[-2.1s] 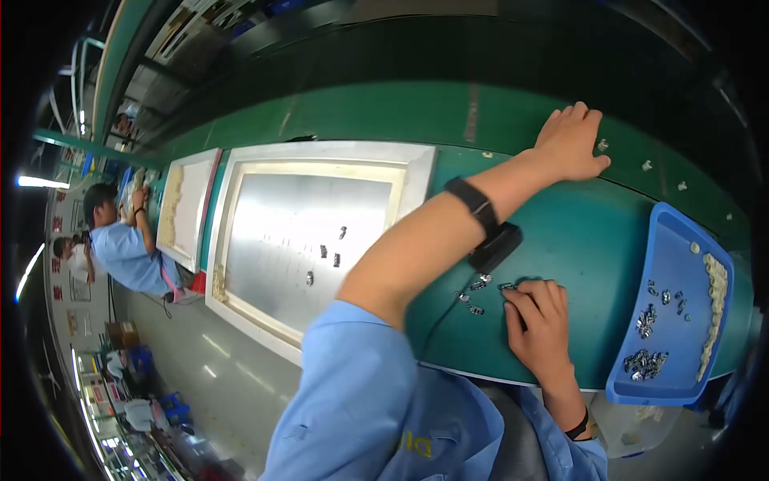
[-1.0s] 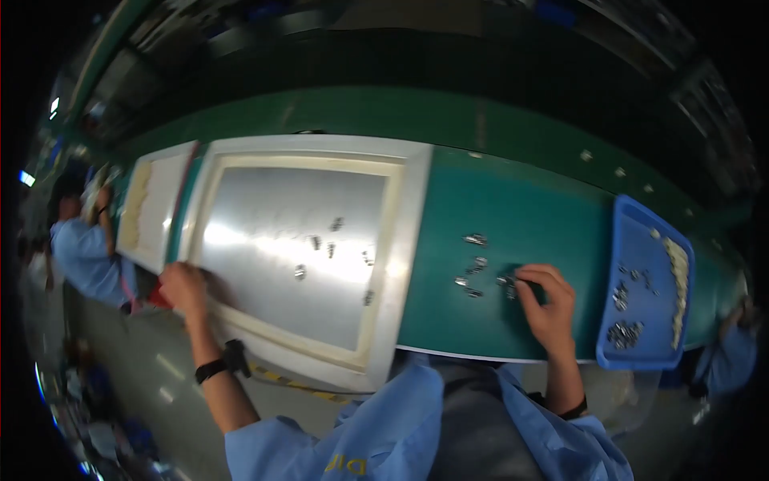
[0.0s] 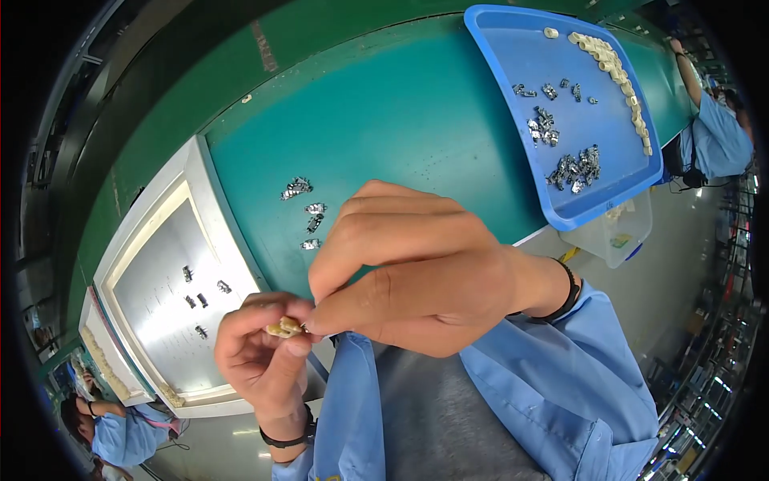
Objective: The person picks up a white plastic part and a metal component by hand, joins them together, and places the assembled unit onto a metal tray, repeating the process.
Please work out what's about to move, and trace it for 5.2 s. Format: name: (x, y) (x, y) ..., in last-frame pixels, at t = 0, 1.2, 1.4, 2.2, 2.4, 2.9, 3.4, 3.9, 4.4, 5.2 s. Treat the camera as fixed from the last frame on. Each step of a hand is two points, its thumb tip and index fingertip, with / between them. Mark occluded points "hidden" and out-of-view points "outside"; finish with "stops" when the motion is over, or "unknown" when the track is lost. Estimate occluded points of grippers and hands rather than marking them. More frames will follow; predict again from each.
white plastic socket: (284, 327) hidden hidden outside outside stops
small metal component: hidden hidden hidden hidden hidden hidden (392, 198) (394, 201) (390, 200) (373, 217)
left hand: (299, 339)/(277, 314) (338, 327)/(319, 283) (339, 309)/(328, 265) (371, 9)/outside (368, 1)/outside (92, 398)/(79, 379) (174, 392)/(169, 396) (169, 385)/(167, 393) (170, 384)/(168, 390) (161, 377)/(158, 376)
right hand: (342, 316)/(323, 322) (355, 310)/(349, 304) (359, 299)/(353, 296) (592, 309)/(554, 316) (414, 244)/(416, 235) (400, 216)/(394, 213) (402, 200)/(397, 190) (408, 200)/(392, 191) (405, 197)/(390, 190) (390, 218)/(377, 205)

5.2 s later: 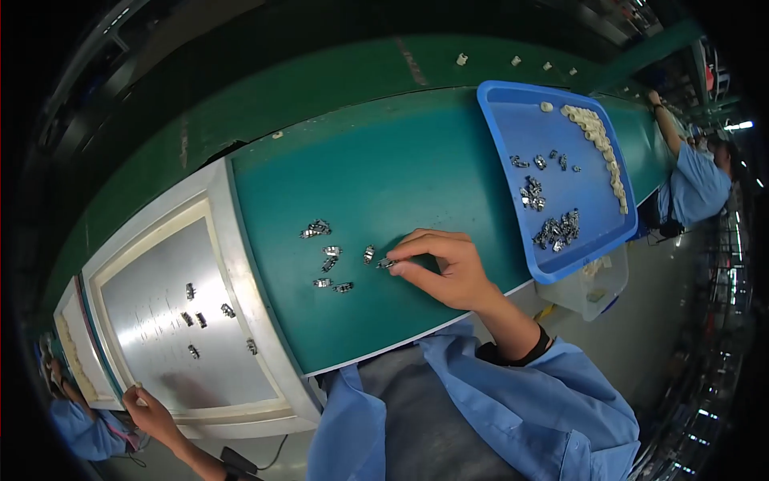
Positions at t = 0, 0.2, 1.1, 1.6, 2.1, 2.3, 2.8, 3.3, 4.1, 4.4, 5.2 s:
white plastic socket: (136, 387) (178, 369) (342, 353) (352, 353) (333, 266) (321, 127) (447, 61) (466, 55) stops
white plastic socket: hidden hidden hidden hidden hidden hidden hidden hidden hidden (145, 378) (155, 364)
small metal component: (386, 263) (377, 289) (368, 352) (368, 348) hidden hidden hidden hidden hidden hidden hidden
small metal component: hidden hidden hidden hidden hidden hidden hidden hidden (394, 257) (370, 276) (372, 273)
left hand: (136, 388)/(133, 386) (167, 373)/(166, 368) (311, 364)/(323, 343) (327, 364)/(333, 348) (317, 280)/(312, 259) (315, 141)/(312, 123) (447, 63)/(444, 56) (414, 91)/(401, 36) (138, 384)/(137, 387) (132, 378)/(132, 386) (157, 368)/(149, 366)
right hand: (400, 265)/(391, 253) (391, 292)/(382, 281) (378, 357)/(386, 334) (375, 352)/(388, 334) (367, 292)/(360, 249) (362, 298)/(345, 265) (365, 299)/(353, 286) (397, 270)/(383, 266) (397, 258)/(401, 253) (378, 275)/(382, 270) (385, 273)/(373, 263)

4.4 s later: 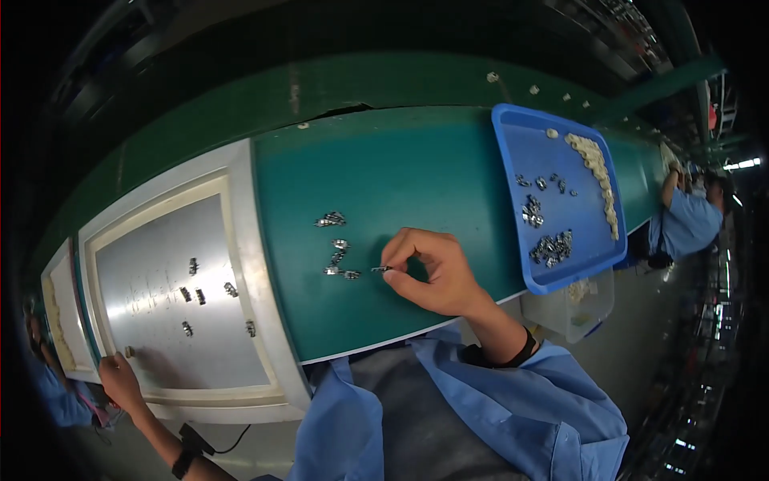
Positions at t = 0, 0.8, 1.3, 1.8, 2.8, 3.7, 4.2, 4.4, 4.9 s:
white plastic socket: (129, 351) (143, 337) (191, 345) (326, 350) (334, 305) (369, 85) stops
small metal component: (381, 269) (382, 267) (353, 307) (365, 340) hidden hidden hidden hidden hidden
left hand: (116, 348)/(114, 357) (145, 341)/(135, 338) (211, 334)/(227, 336) (312, 350)/(337, 330) (331, 317)/(327, 299) (283, 125)/(271, 82) (125, 390)/(119, 393) (127, 381)/(124, 389) (118, 362)/(112, 368)
right hand: (388, 269)/(393, 265) (394, 268)/(384, 258) (369, 302)/(357, 293) (378, 341)/(376, 335) (374, 308)/(360, 291) (388, 275)/(383, 270) (386, 265)/(380, 260) stops

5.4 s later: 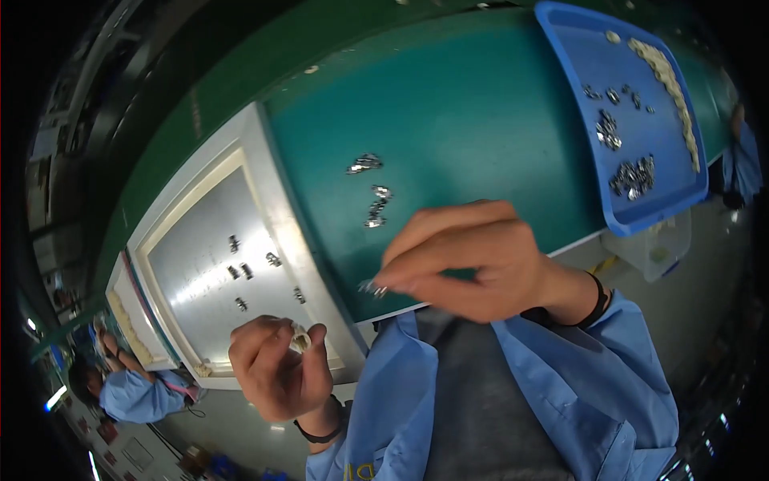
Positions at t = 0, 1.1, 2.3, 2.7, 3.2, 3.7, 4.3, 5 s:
white plastic socket: (299, 340) (346, 324) (386, 18) outside stops
white plastic socket: hidden hidden hidden hidden hidden (212, 374) (293, 320) (386, 306)
small metal component: hidden hidden hidden (411, 223) (411, 209) (418, 207) (409, 277) (415, 296)
left hand: (315, 319)/(283, 323) (368, 296)/(346, 301) (402, 14)/(387, 4) (261, 158)/(236, 125) (215, 374)/(213, 381) (214, 368)/(212, 375) (291, 319)/(272, 310) (393, 298)/(376, 274)
right hand: (399, 278)/(384, 273) (412, 302)/(396, 303) (414, 238)/(410, 231) (427, 222)/(421, 219) (430, 203)/(417, 201) (436, 207)/(422, 194) (425, 278)/(409, 270) (436, 306)/(435, 299)

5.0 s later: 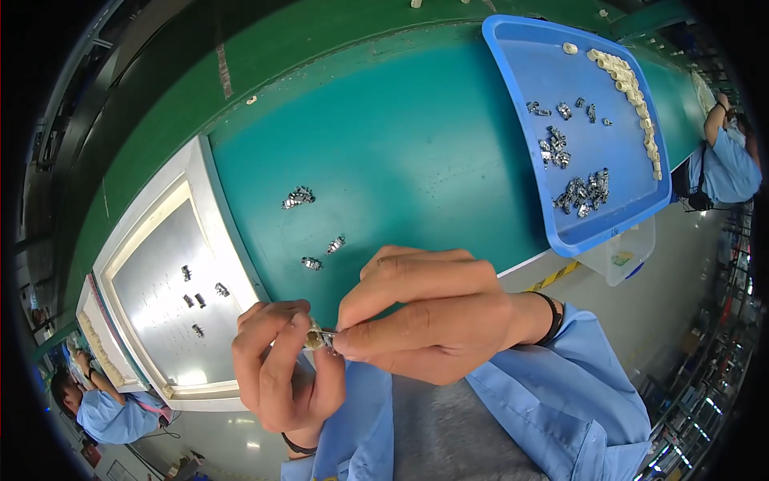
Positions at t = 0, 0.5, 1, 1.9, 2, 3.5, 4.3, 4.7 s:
white plastic socket: (314, 339) (316, 346) (319, 353) (338, 21) (345, 20) outside stops
white plastic socket: hidden hidden hidden hidden hidden hidden (177, 366) (285, 349)
small metal component: (335, 244) (335, 244) (335, 244) hidden hidden (365, 229) (352, 269) (325, 331)
left hand: (319, 332)/(296, 313) (320, 347)/(303, 319) (331, 355)/(318, 331) (345, 21)/(337, 12) (352, 18)/(344, 10) (172, 382)/(173, 393) (181, 365)/(176, 360) (291, 349)/(288, 327)
right hand: (352, 343)/(344, 341) (362, 339)/(345, 351) (349, 355)/(339, 360) (354, 267)/(335, 254) (355, 267)/(336, 254) (377, 241)/(372, 237) (363, 268)/(349, 262) (343, 323)/(324, 316)

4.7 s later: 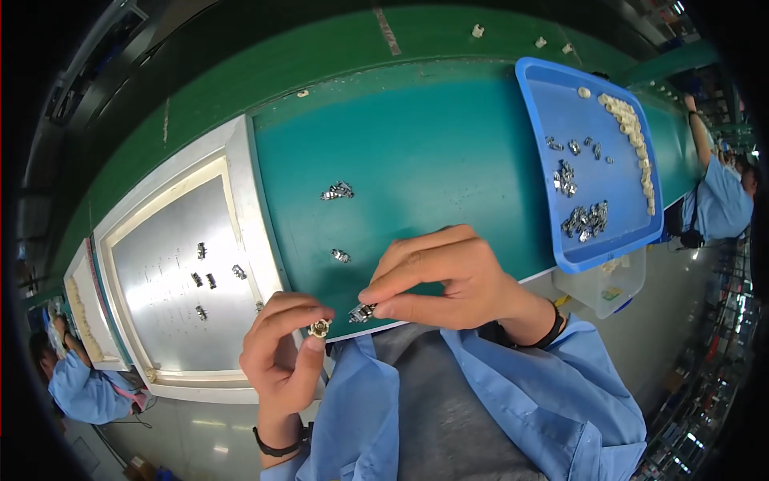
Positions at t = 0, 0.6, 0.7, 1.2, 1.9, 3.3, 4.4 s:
white plastic socket: (318, 327) (345, 335) (346, 334) (354, 333) (324, 248) (397, 35) (397, 35)
small metal component: (362, 313) (402, 329) (402, 330) hidden hidden hidden hidden
left hand: (315, 333)/(318, 309) (342, 336)/(357, 314) (345, 334)/(360, 314) (353, 332)/(367, 314) (326, 250)/(334, 227) (157, 200)/(145, 176) (148, 361)/(146, 363)
right hand: (379, 307)/(366, 296) (398, 323)/(387, 314) (400, 326)/(390, 317) (406, 329)/(398, 321) (386, 279)/(364, 241) (407, 224)/(397, 222) (439, 220)/(430, 209)

